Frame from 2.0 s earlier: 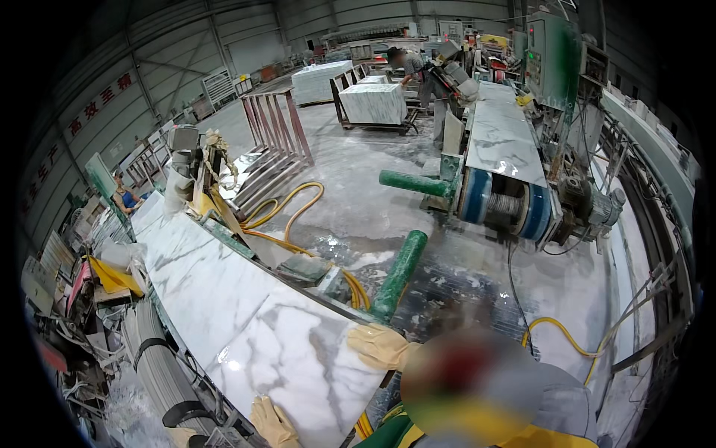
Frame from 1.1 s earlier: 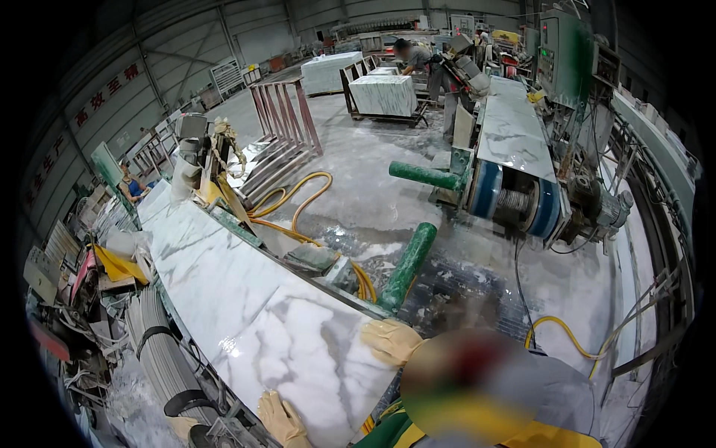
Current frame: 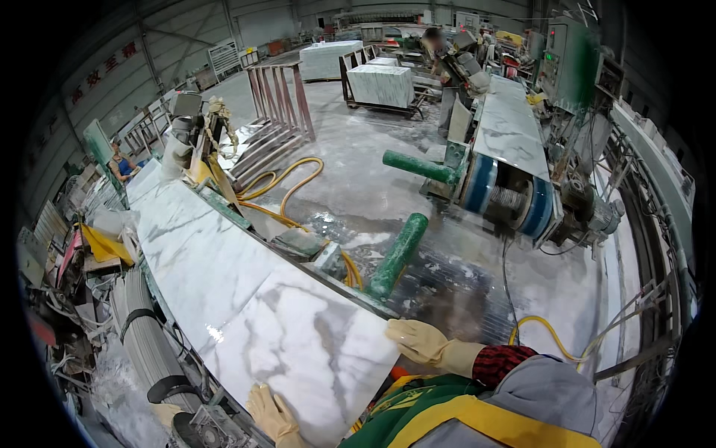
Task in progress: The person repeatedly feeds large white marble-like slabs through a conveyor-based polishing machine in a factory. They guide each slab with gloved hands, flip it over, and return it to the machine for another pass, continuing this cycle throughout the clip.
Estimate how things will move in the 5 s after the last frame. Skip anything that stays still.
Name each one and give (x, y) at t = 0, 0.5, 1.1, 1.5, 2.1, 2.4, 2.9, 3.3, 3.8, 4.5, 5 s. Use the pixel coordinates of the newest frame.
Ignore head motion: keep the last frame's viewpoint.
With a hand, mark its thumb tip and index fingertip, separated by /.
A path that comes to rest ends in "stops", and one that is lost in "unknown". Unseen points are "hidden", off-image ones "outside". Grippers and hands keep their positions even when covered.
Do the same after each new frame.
white marble slab with bold grey veins: (302, 352) (313, 352) (301, 354) (304, 349) (311, 348) (314, 338) (391, 252) (478, 230) (499, 230) (501, 206) (504, 202)
left hand: (276, 399)/(263, 388) (280, 401)/(266, 389) (284, 407)/(268, 395) (281, 387)/(265, 370) (223, 330)/(220, 339) (219, 345)/(201, 342) (279, 310)/(277, 330) (397, 250)/(398, 263) (444, 220)/(440, 231) (452, 200)/(440, 209) (457, 194)/(447, 203)
right hand: (399, 348)/(388, 333) (409, 360)/(412, 358) (387, 372)/(404, 377) (401, 371)/(418, 375) (383, 379)/(387, 377) (384, 368)/(382, 373) (475, 240)/(471, 234) (525, 204)/(524, 204) (542, 224)/(542, 232) (545, 249)/(538, 256) (543, 247)/(542, 254)

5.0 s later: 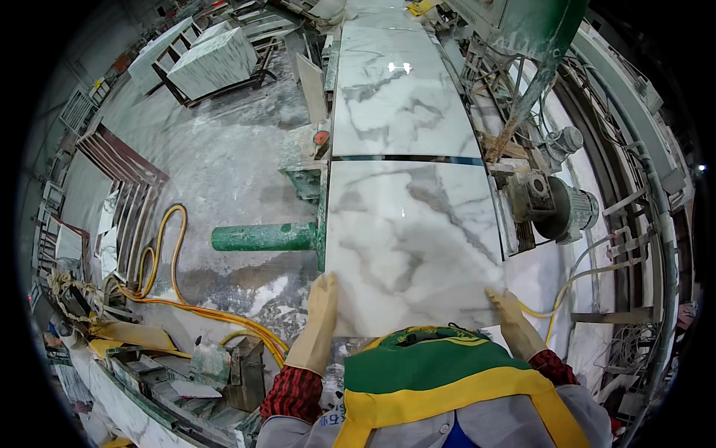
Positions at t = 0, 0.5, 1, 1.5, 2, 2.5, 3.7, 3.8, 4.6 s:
white marble slab with bold grey veins: (414, 237) (418, 222) (419, 218) (416, 210) (412, 200) (411, 196) (411, 189) stops
left hand: (332, 273)/(326, 274) (337, 262)/(327, 266) (335, 261)/(325, 263) (355, 228)/(345, 204) (375, 221)/(370, 196) (372, 220)/(368, 193) (373, 210)/(368, 186) (372, 208)/(368, 184) (373, 199)/(370, 182)
right hand: (487, 290)/(488, 289) (488, 277)/(487, 275) (489, 277)/(487, 274) (451, 233)/(458, 203) (436, 184)/(446, 160) (432, 163)/(443, 141) (431, 160)/(442, 139) (432, 160)/(442, 140) (432, 201)/(441, 175)

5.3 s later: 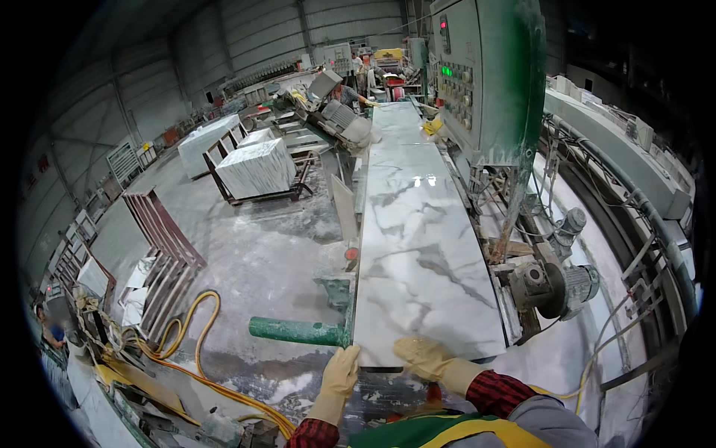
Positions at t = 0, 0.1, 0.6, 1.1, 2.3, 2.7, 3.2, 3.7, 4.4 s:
white marble slab with bold grey veins: (425, 299) (433, 299) (428, 313) (448, 336) (400, 359) stops
left hand: (359, 361)/(360, 348) (360, 360)/(361, 348) (247, 443)/(239, 436) outside unknown
right hand: (407, 363)/(399, 347) (429, 361)/(422, 347) (501, 338)/(497, 329) (489, 346)/(487, 332) outside outside outside outside outside

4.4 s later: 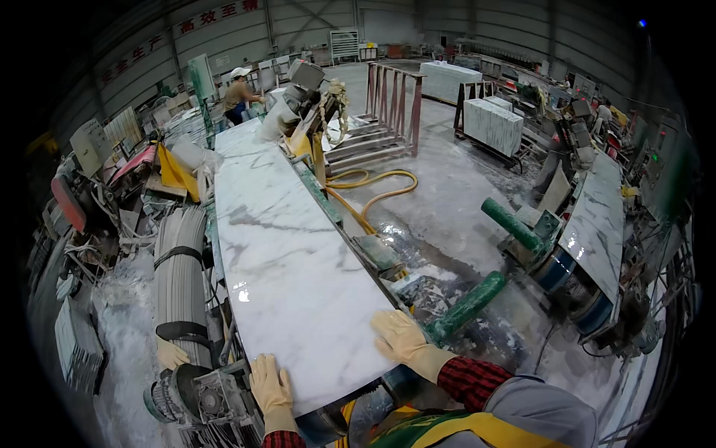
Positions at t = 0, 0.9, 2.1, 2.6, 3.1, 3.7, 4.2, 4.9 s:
white marble slab with faint veins: (311, 327) (313, 327) (318, 330) (318, 332) (320, 334) (322, 336) (324, 338) (324, 344)
left hand: (283, 373)/(269, 358) (282, 376)/(273, 363) (287, 382)/(275, 370) (289, 385)/(277, 371) (290, 388)/(278, 375) (291, 391)/(280, 378) (293, 394)/(282, 381) (295, 400)/(283, 386)
right hand: (377, 341)/(374, 321) (378, 337)/(372, 319) (382, 336)/(377, 322) (385, 339)/(379, 323) (388, 342)/(382, 326) (391, 345)/(386, 330) (393, 349)/(388, 334) (396, 353)/(391, 337)

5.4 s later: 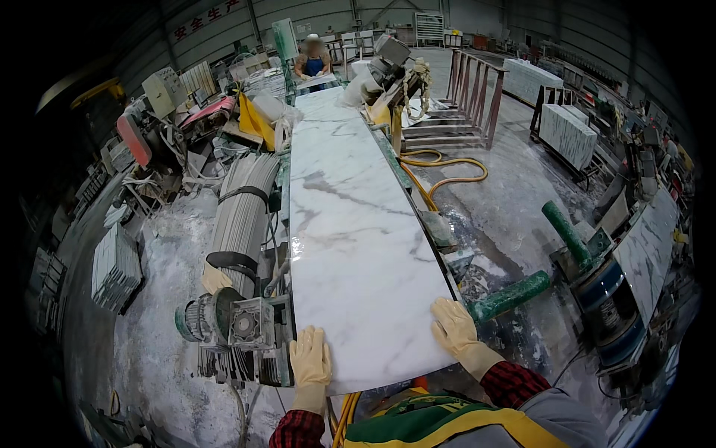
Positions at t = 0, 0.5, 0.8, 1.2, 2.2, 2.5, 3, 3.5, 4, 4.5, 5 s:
white marble slab with faint veins: (369, 300) (370, 302) (371, 305) (372, 306) (377, 324) (385, 315) (407, 330) (563, 313) (585, 343) (595, 330) (604, 317)
left hand: (326, 347)/(320, 331) (327, 351)/(319, 335) (328, 354)/(321, 337) (328, 355)/(321, 339) (340, 334)/(336, 307) (322, 265)/(318, 252) (320, 313)/(305, 306) (473, 306)/(462, 309) (544, 308)/(528, 314) (574, 288)/(561, 293) (576, 282)/(564, 288)
right hand: (435, 324)/(435, 308) (437, 328)/(436, 312) (438, 329)/(438, 313) (441, 334)/(440, 317) (432, 381)/(436, 396) (426, 381)/(432, 393) (461, 386)/(449, 383) (616, 334)/(616, 326) (622, 353)/(618, 356) (620, 357)/(616, 364) (611, 371)/(602, 378)

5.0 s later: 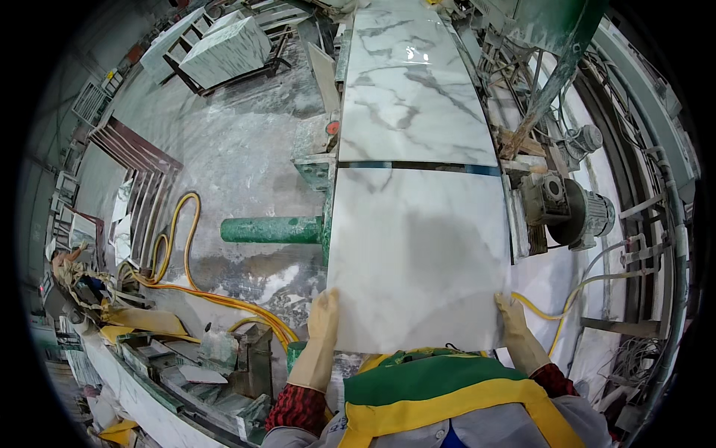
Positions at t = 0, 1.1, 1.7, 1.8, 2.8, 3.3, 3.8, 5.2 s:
white marble slab with faint veins: (420, 253) (417, 237) (421, 235) (422, 232) (418, 211) (412, 212) (406, 206) (417, 198)
left hand: (335, 290)/(334, 294) (331, 270)/(331, 275) (336, 269)/(332, 275) (340, 268)/(327, 265) (383, 224)/(375, 198) (345, 296)/(331, 274) (337, 287)/(321, 265) (365, 278)/(377, 248)
right hand: (496, 293)/(491, 297) (492, 272)/(492, 278) (494, 272)/(497, 279) (496, 270)/(509, 268) (440, 176)/(452, 146) (432, 166)/(442, 140) (433, 179)/(440, 153) (442, 192)/(446, 167)

